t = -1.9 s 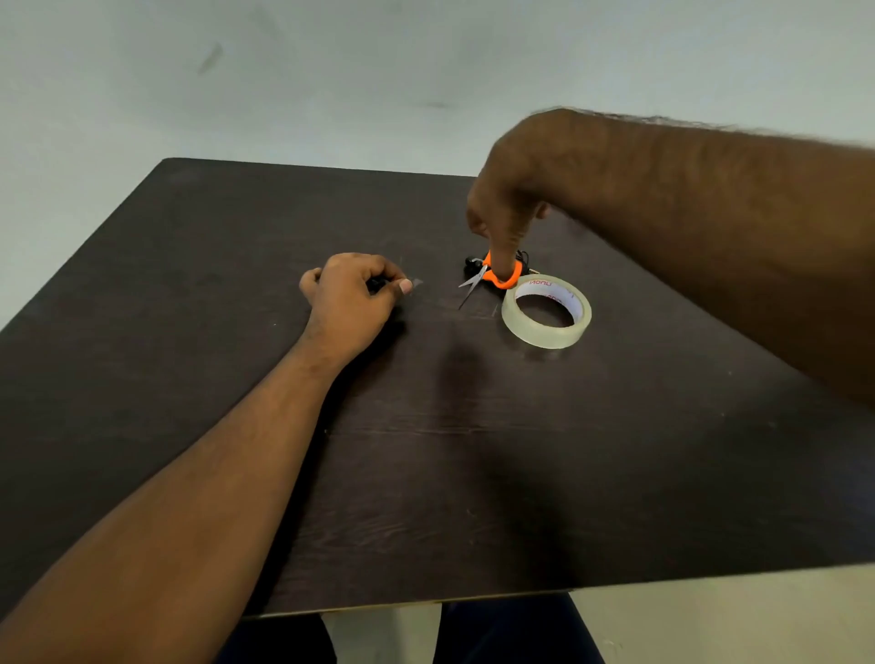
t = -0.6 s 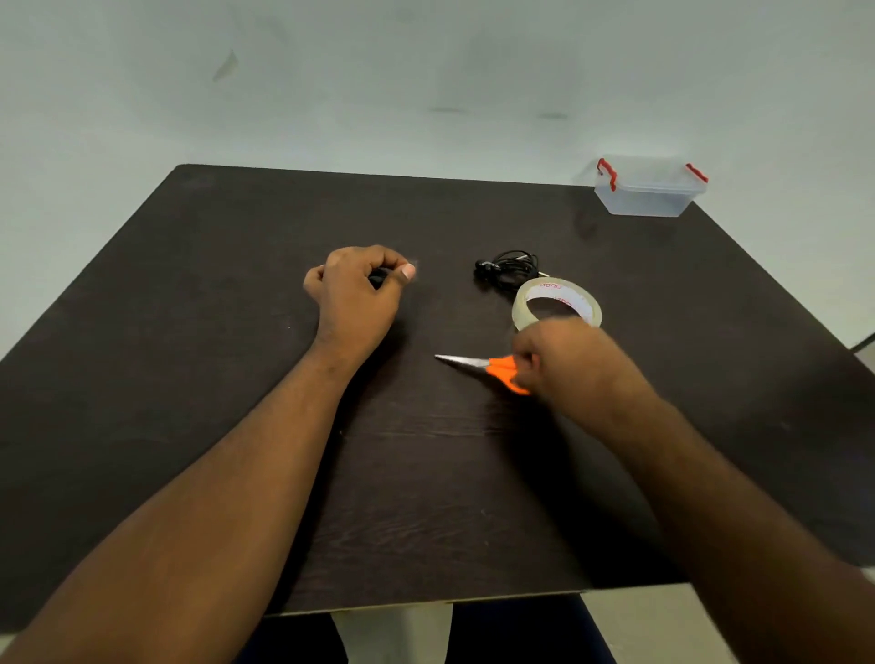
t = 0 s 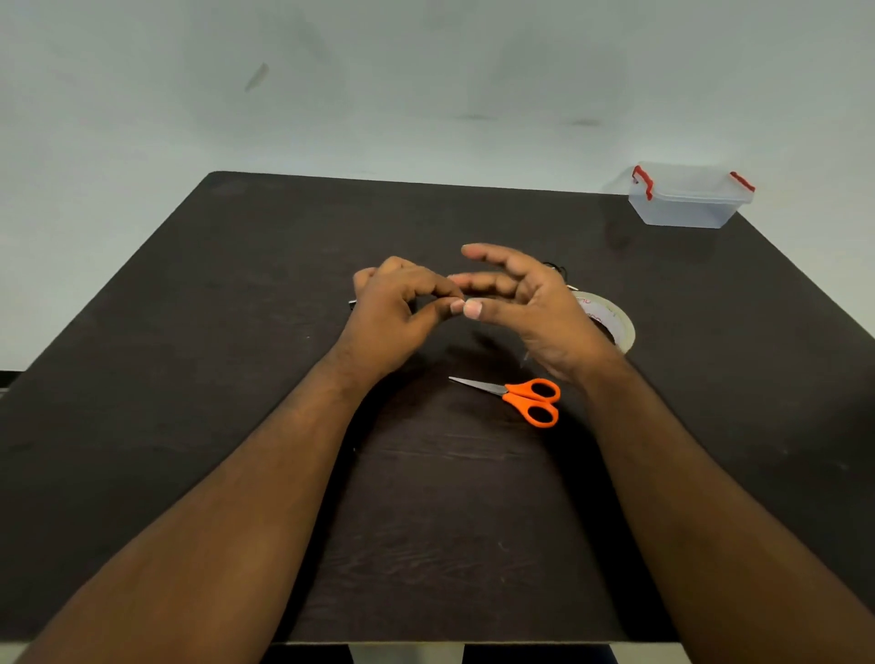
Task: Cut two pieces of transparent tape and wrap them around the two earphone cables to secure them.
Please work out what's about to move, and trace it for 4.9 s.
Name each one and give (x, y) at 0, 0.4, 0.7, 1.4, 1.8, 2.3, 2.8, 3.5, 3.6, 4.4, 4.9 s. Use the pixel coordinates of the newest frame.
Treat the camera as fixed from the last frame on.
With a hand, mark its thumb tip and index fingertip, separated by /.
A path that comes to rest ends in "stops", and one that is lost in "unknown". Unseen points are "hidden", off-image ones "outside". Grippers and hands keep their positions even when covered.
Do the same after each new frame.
piece of transparent tape: (462, 301) (461, 305) (463, 303) (610, 237) (616, 238) (610, 239) (568, 227) (495, 283) (492, 283) (481, 287) (497, 285)
coiled black earphones: (554, 272) (554, 272) (554, 272) (554, 272) (554, 272) (560, 275) (480, 248) (494, 276) (492, 280) (476, 292) (499, 288)
left hand: (468, 296)/(466, 277) (463, 293)/(460, 282) (461, 297)/(455, 296) (520, 235)/(517, 243) (555, 253)/(565, 233) (550, 293)/(555, 288) (467, 247)/(470, 253) (483, 278)/(482, 250) (481, 275)/(482, 255) (472, 294)/(468, 278) (485, 291)/(488, 271)
right hand: (466, 313)/(466, 256) (465, 333)/(462, 301) (461, 317)/(464, 296) (613, 241)/(618, 239) (619, 242)/(623, 239) (614, 241)/(618, 238) (569, 232)/(571, 231) (494, 285)/(488, 282) (490, 285)/(487, 283) (476, 287)/(475, 285) (491, 283)/(493, 283)

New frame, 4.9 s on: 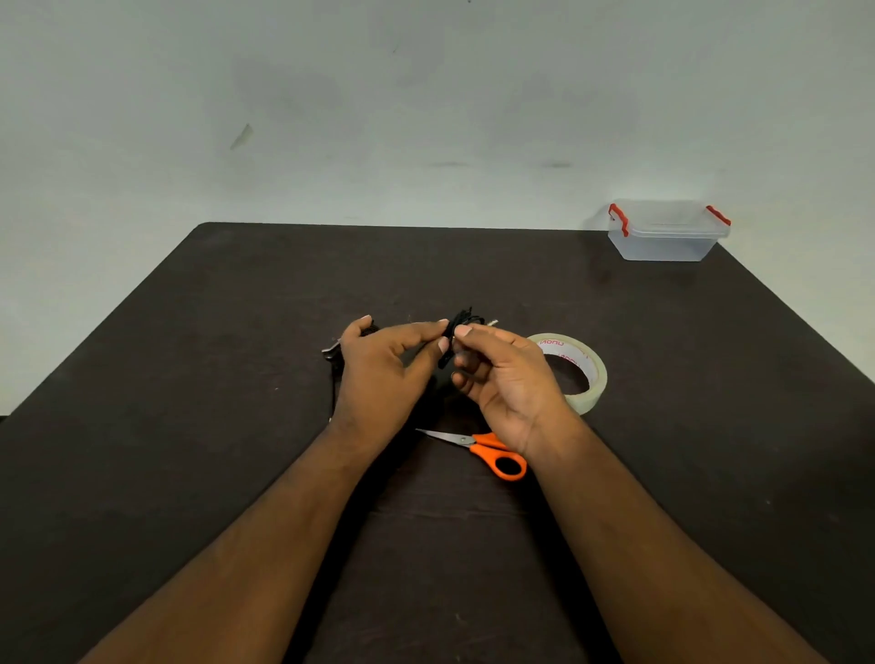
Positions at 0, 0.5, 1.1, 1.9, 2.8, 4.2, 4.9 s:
piece of transparent tape: (457, 333) (454, 340) (457, 315) (464, 335) (455, 328) (443, 336) (444, 340)
coiled black earphones: (458, 337) (446, 339) (438, 333) (466, 373) (460, 360) (445, 369) (443, 368)
left hand: (446, 339)/(449, 319) (442, 346)/(443, 327) (434, 342)/(439, 328) (453, 355)/(458, 338) (439, 335)/(446, 314) (435, 339)/(455, 356) (437, 328)/(447, 337)
right hand: (452, 331)/(452, 331) (456, 335)/(479, 328) (488, 310)/(482, 319) (463, 331)/(460, 330) (463, 315)/(491, 302) (457, 348)/(454, 328) (444, 347)/(444, 352)

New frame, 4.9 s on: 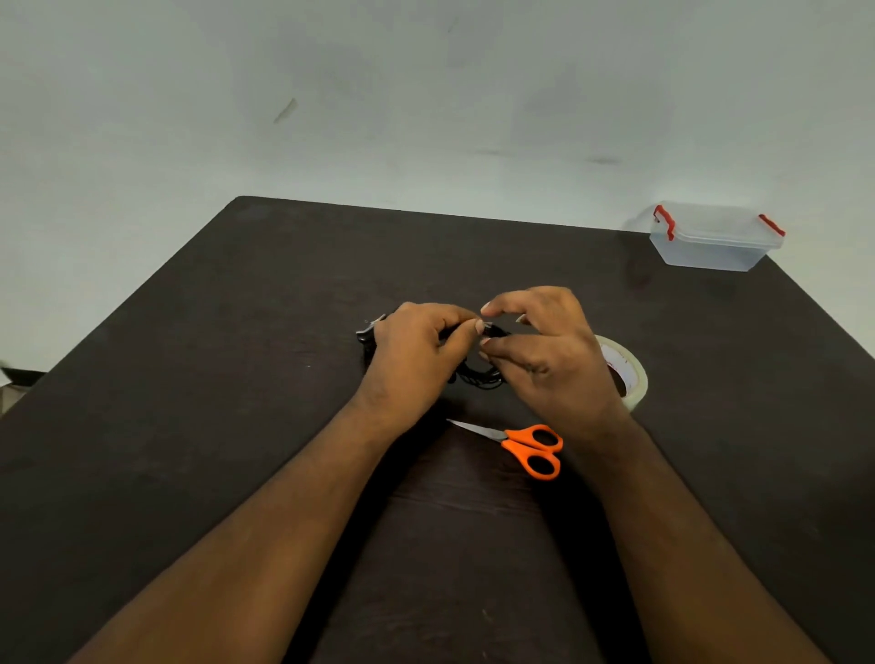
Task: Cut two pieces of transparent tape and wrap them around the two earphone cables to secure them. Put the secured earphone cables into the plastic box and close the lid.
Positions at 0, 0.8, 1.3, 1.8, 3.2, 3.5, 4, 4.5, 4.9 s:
piece of transparent tape: (485, 330) (491, 334) (497, 340) (507, 335) (489, 331) hidden hidden hidden hidden
coiled black earphones: (480, 359) (490, 364) (492, 364) (502, 356) (488, 347) (481, 338) (484, 357) (493, 352) (493, 352)
left hand: (479, 317)/(488, 327) (476, 324)/(503, 323) (487, 344)/(505, 304) (501, 337)/(503, 293) (474, 329)/(479, 308) (473, 328)/(482, 315) (470, 365)/(476, 358) (528, 320)/(527, 283) (621, 294)/(588, 263)
right hand: (485, 337)/(484, 342) (500, 329)/(496, 324) (496, 348)/(507, 332) (508, 340)/(512, 324) (489, 339)/(488, 367) (489, 336)/(484, 350) (486, 371)/(481, 356) (559, 338)/(562, 281) (701, 290)/(700, 235)

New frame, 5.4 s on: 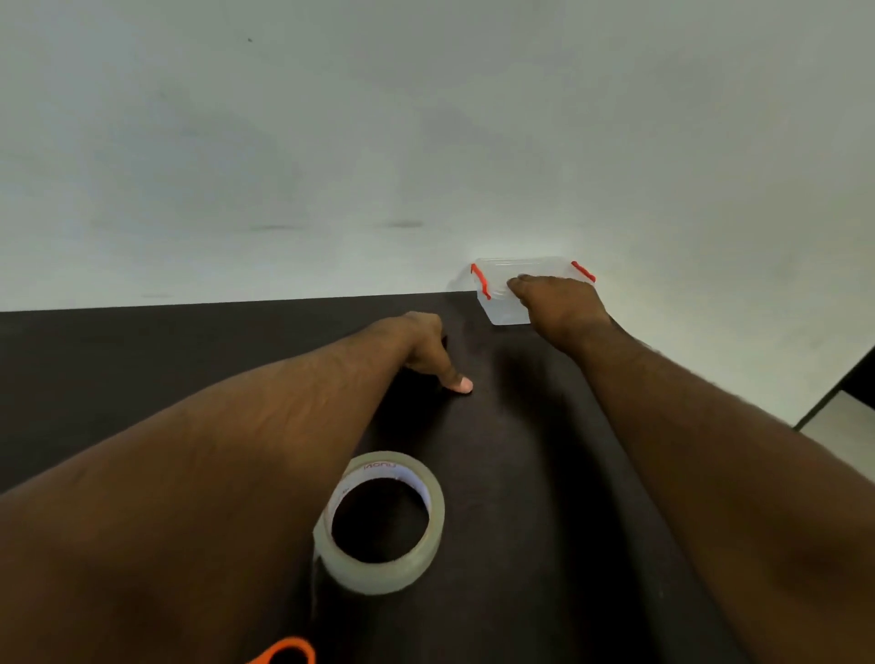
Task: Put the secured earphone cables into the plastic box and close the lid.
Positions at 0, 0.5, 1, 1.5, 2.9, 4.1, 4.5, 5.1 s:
coiled black earphones: (267, 496) (267, 496) (267, 496) (267, 496) hidden (161, 510) (39, 552) outside
coiled black earphones: outside outside outside outside outside (95, 511) (42, 498) outside
clear plastic box with red latches: (530, 298) (215, 585) outside outside stops
clear plastic lid: (532, 277) (180, 555) outside outside stops
left hand: (469, 385)/(442, 349) (16, 582)/(76, 548) outside outside outside/(232, 647) (77, 473)/(51, 505) (35, 497)/(6, 496) outside
right hand: (539, 307)/(515, 279) outside/(127, 582) outside outside (351, 575)/(375, 537) (157, 530)/(191, 534) (19, 575)/(88, 565) outside

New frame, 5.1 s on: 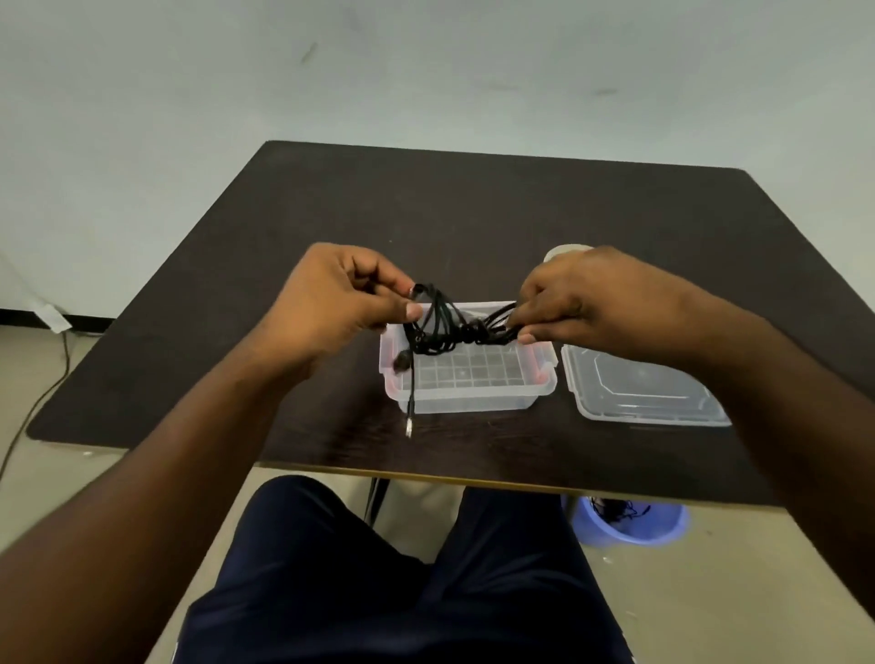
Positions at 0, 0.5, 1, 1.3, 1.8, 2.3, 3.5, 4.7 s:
coiled black earphones: (492, 327) (492, 346) (501, 357) (501, 357) (501, 357) (501, 357) (501, 357) (713, 170)
coiled black earphones: (431, 322) (434, 341) (446, 351) (446, 351) (446, 351) (446, 351) (446, 351) (660, 167)
clear plastic box with red latches: (468, 363) (468, 363) (468, 363) (468, 363) (468, 363) (461, 364) (471, 359) (666, 179)
clear plastic lid: (643, 382) (643, 382) (643, 382) (642, 363) (560, 266) (456, 345) (469, 344) (677, 157)
left hand: (416, 315)/(409, 299) (450, 318)/(467, 313) (445, 303)/(485, 303) (442, 311)/(462, 298) (402, 286)/(414, 272) (373, 300)/(397, 310) (396, 299)/(409, 263) (624, 171)/(619, 163)
right hand: (516, 334)/(499, 327) (521, 343)/(497, 339) (581, 345)/(563, 331) (593, 414)/(565, 367) (536, 150)/(512, 159) (388, 291)/(403, 310) (493, 303)/(557, 321) (702, 190)/(732, 148)

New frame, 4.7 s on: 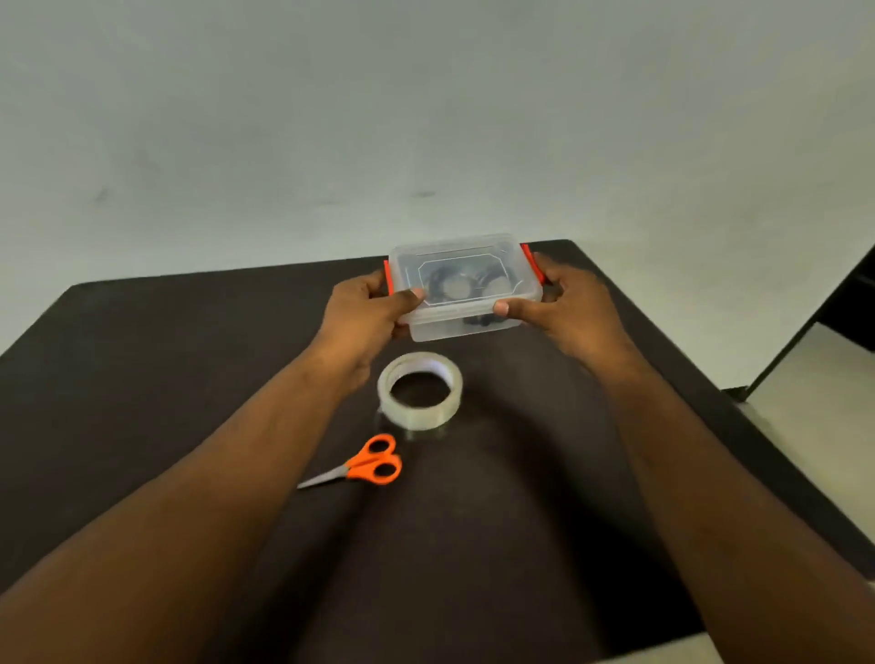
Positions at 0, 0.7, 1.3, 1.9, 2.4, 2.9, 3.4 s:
orange-handled scissors: (361, 467) (361, 467) (361, 467) (356, 477) (424, 370) (540, 314) (544, 287)
roll of transparent tape: (420, 390) (420, 390) (420, 390) (427, 392) (533, 351) (601, 299) (589, 282)
coiled black earphones: (494, 285) (556, 239) (562, 239) hidden hidden hidden hidden
coiled black earphones: (450, 285) (530, 240) (535, 242) hidden hidden hidden hidden
clear plastic box with red latches: (462, 293) (541, 246) stops
clear plastic lid: (461, 275) (542, 231) stops
left hand: (420, 292)/(419, 281) (507, 282)/(502, 236) (450, 307)/(461, 274) (327, 483)/(330, 484) (413, 388)/(405, 397) (550, 325)/(533, 317) (553, 296)/(544, 298)
right hand: (491, 303)/(507, 260) (567, 247)/(578, 227) (508, 277)/(517, 267) (431, 429)/(411, 411) (539, 382)/(520, 367) (602, 315)/(600, 294) (592, 293)/(587, 278)

